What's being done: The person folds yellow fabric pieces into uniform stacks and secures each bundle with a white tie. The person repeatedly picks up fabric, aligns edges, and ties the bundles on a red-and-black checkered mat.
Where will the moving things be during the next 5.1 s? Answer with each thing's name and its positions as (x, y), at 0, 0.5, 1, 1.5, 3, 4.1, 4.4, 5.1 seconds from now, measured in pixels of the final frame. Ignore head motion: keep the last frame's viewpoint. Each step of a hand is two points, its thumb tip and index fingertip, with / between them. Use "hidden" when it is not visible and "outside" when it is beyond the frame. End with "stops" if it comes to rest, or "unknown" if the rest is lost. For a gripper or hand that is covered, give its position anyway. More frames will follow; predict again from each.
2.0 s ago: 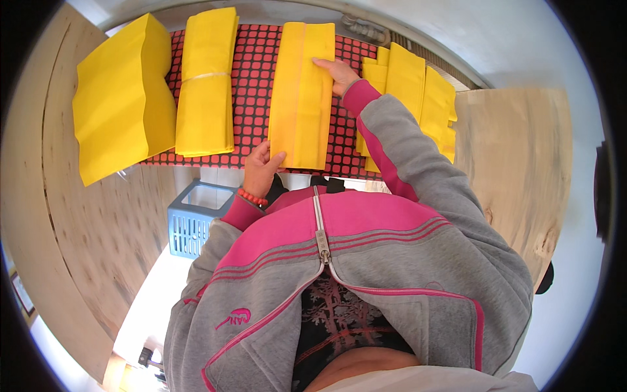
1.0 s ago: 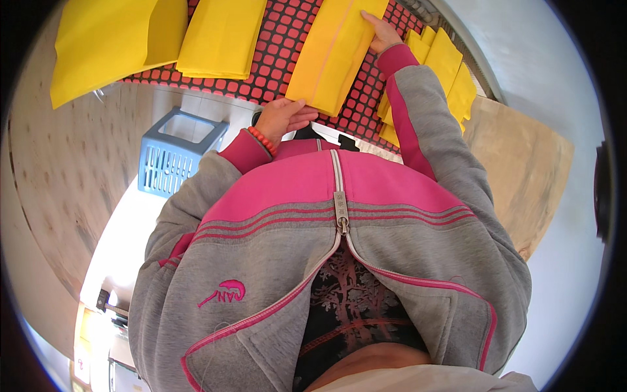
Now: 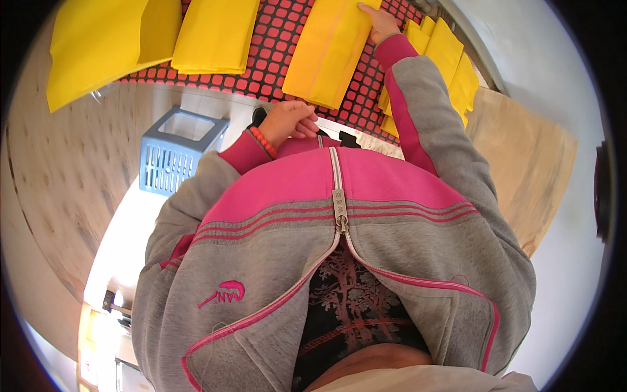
folded yellow fabric with pink stripe: (331, 44) (337, 19) (337, 19) (337, 19) (337, 19) hidden hidden hidden
plain folded yellow fabric: (443, 53) (443, 53) (443, 53) (428, 79) (404, 62) (336, 31) (334, 35) (326, 45)
left hand: (309, 106)/(313, 118) (333, 78)/(338, 59) (385, 86)/(379, 79) (401, 81)/(391, 83) (371, 77)/(373, 74) (301, 76)/(306, 72) (301, 88)/(307, 85) (290, 96)/(301, 98)
right hand: (361, 4)/(356, 7) (437, 37)/(433, 35) (440, 111)/(438, 110) (431, 102)/(430, 104) (421, 33)/(410, 24) (358, 1)/outside (358, 3)/(351, 1) (359, 4)/(349, 6)

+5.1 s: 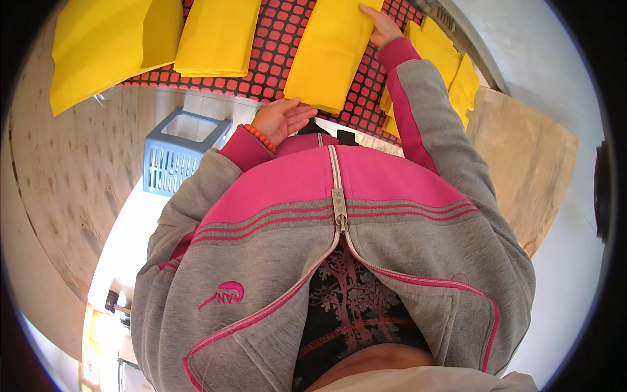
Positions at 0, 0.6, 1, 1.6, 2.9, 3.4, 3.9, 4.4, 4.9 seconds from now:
plain folded yellow fabric: (331, 47) (332, 46) (333, 23) (333, 23) (333, 23) (333, 23) hidden hidden hidden
plain folded yellow fabric: (463, 88) (463, 88) (463, 88) (463, 88) (445, 112) (385, 48) (337, 34) (340, 35) (335, 48)
left hand: (296, 98)/(307, 100) (315, 99)/(319, 79) (314, 94)/(316, 73) (385, 108)/(392, 95) (438, 133)/(435, 134) (356, 101)/(357, 95) (307, 82)/(310, 80) (306, 85)/(309, 82) (304, 94)/(309, 96)
right hand: (362, 6)/(353, 7) (359, 7)/(351, 7) (406, 19)/(405, 19) (463, 124)/(464, 126) (474, 101)/(464, 95) (430, 21)/(421, 14) outside outside (367, 3)/(360, 1)

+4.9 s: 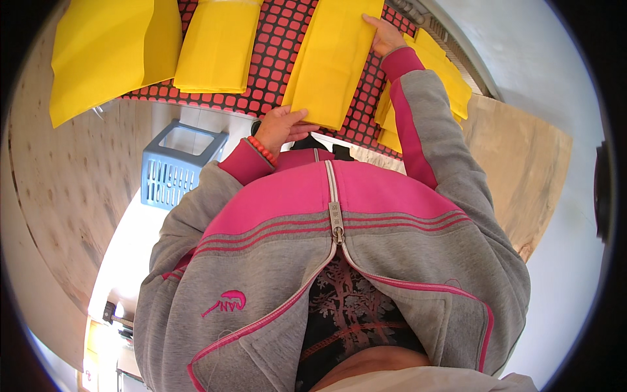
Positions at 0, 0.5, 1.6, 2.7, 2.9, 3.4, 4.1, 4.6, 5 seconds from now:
plain folded yellow fabric: (333, 61) (332, 61) (337, 30) (337, 30) (337, 30) (337, 30) (337, 30) (337, 30) hidden
folded yellow fabric with pink stripe: (398, 106) (398, 106) (398, 106) (422, 122) (425, 122) (433, 125) (425, 135) (405, 69) (349, 54)
left hand: (304, 109)/(308, 110) (290, 111)/(301, 121) (303, 72)/(295, 45) (380, 82)/(373, 82) (379, 81)/(374, 83) (389, 74)/(386, 82) (400, 127)/(399, 123) (345, 107)/(346, 97) (312, 99)/(316, 89)
right hand: (364, 15)/(357, 12) (365, 14)/(357, 13) (402, 32)/(398, 36) (424, 141)/(417, 137) (425, 133)/(419, 129) (438, 136)/(432, 128) (440, 141)/(434, 130) (430, 52)/(420, 42) (370, 17)/(360, 13)

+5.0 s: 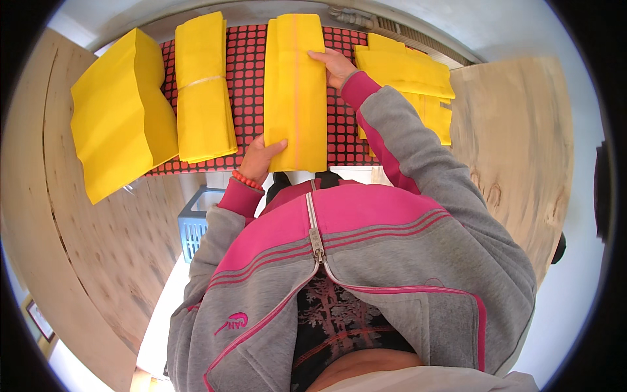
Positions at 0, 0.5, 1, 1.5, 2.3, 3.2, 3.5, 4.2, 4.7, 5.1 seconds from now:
folded yellow fabric with pink stripe: (297, 93) (291, 92) (294, 101) (290, 106) (291, 97) (283, 81) stops
plain folded yellow fabric: (405, 72) (405, 72) (405, 72) (405, 72) (405, 72) (398, 74) (403, 69) (399, 114) (386, 98) (325, 84)
left hand: (284, 141)/(288, 131) (282, 134)/(288, 128) (285, 151)/(299, 151) (276, 157)/(296, 167) (302, 147)/(296, 126) (286, 147)/(286, 126) (308, 122)/(304, 103) (358, 120)/(358, 121) (333, 134)/(334, 124) (302, 151)/(300, 139)
right hand: (310, 51)/(303, 51) (309, 51)/(304, 51) (311, 51)/(306, 52) (309, 53)/(304, 52) (309, 52)/(306, 52) (412, 79)/(410, 82) (414, 77)/(412, 78) (415, 113)/(409, 110) (413, 80)/(406, 74) (334, 43)/(329, 41)

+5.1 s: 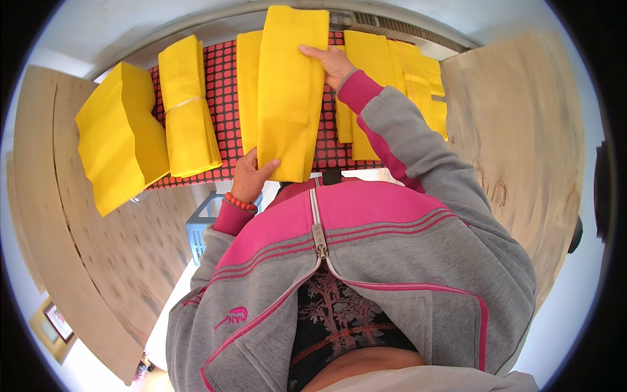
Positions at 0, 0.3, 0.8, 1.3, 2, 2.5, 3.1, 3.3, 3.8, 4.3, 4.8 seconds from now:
plain folded yellow fabric: (291, 93) (272, 100) (273, 99) (276, 112) (280, 113) (265, 90) stops
folded yellow fabric with pink stripe: (416, 83) (416, 83) (416, 83) (416, 83) (416, 83) (416, 83) (416, 83) (416, 83) (416, 83) (416, 83) (419, 107)
left hand: (277, 160)/(277, 149) (273, 160)/(273, 150) (274, 155)/(276, 147) (273, 164)/(282, 161) (268, 178)/(275, 182) (282, 142)/(277, 122) (307, 134)/(306, 118) (341, 132)/(339, 131) (343, 142)/(342, 147) (340, 145)/(340, 153) (338, 145)/(339, 152)
right hand: (302, 47)/(300, 45) (278, 53)/(278, 52) (287, 55)/(287, 56) (290, 55)/(289, 54) (288, 56)/(287, 56) (314, 50)/(316, 49) (425, 123)/(423, 121) (402, 122)/(407, 120) (392, 123)/(399, 120) (432, 111)/(437, 111) (422, 97)/(427, 101)

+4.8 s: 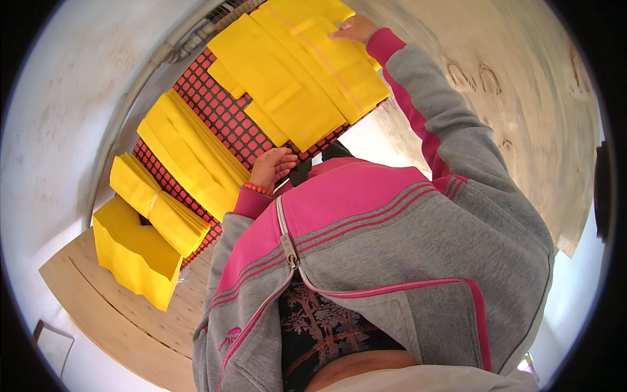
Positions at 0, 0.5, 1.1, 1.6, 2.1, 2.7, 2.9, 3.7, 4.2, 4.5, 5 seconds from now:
folded yellow fabric with pink stripe: (325, 57) (319, 55) (277, 75) (173, 181) (175, 196) (178, 195) (188, 199) (196, 197) (197, 198) (208, 178) (210, 188)
left hand: (281, 148)/(289, 151) (281, 145)/(289, 147) (277, 130)/(289, 116) (230, 191)/(228, 173) (216, 204)/(216, 183) (223, 206)/(228, 191) (230, 213)/(235, 201) (229, 219)/(236, 208) (233, 216)/(243, 214) (222, 221)/(230, 217) (226, 213)/(230, 207)
right hand: (330, 36)/(342, 34) (322, 32)/(322, 31) (308, 7)/(292, 4) (175, 114)/(170, 117) (171, 110)/(171, 110) (177, 104)/(176, 103) (183, 101)/(182, 102) (192, 100)/(192, 105) (187, 109)/(191, 105) (188, 111)/(193, 110) (192, 115)/(197, 113)

